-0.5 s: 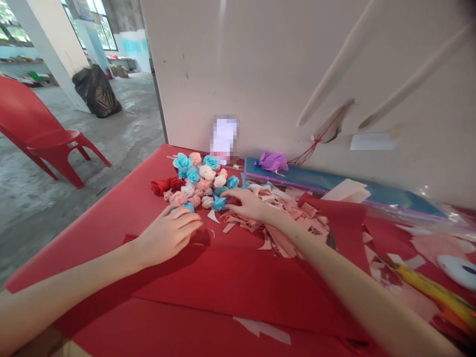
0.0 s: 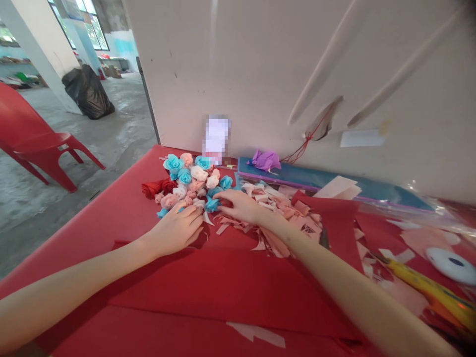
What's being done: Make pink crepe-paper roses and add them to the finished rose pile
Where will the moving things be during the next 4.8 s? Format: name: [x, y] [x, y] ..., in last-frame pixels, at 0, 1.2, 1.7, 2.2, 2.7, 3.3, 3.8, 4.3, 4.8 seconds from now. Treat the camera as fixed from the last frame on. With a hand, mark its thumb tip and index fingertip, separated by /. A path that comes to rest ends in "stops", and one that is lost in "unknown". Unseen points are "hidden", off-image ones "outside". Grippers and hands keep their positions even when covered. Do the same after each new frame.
long red crepe-paper sheet: [227, 285] [227, 285] [227, 285] [227, 285] [227, 285] [227, 285] [227, 285] [253, 270] [232, 255]
left hand: [201, 225]/[203, 217] [194, 208]/[200, 204] [201, 221]/[209, 213] [201, 223]/[210, 212] [204, 260]/[215, 252] [208, 319]/[218, 311] [188, 300]/[208, 277] [185, 253]/[198, 243] [195, 257]/[206, 250]
right hand: [214, 206]/[211, 200] [211, 200]/[210, 193] [218, 190]/[222, 189] [220, 182]/[221, 177] [221, 184]/[220, 180] outside outside outside [246, 282]/[239, 271]

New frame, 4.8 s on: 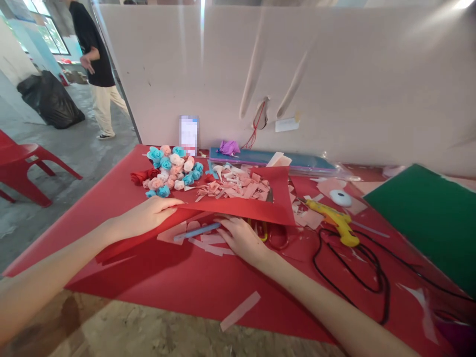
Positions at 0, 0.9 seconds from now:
thin light-blue stick: [198, 232] [226, 182]
left hand: [179, 206]/[187, 206] [173, 215]/[183, 211]
right hand: [218, 226]/[214, 221] [237, 182]/[237, 179]

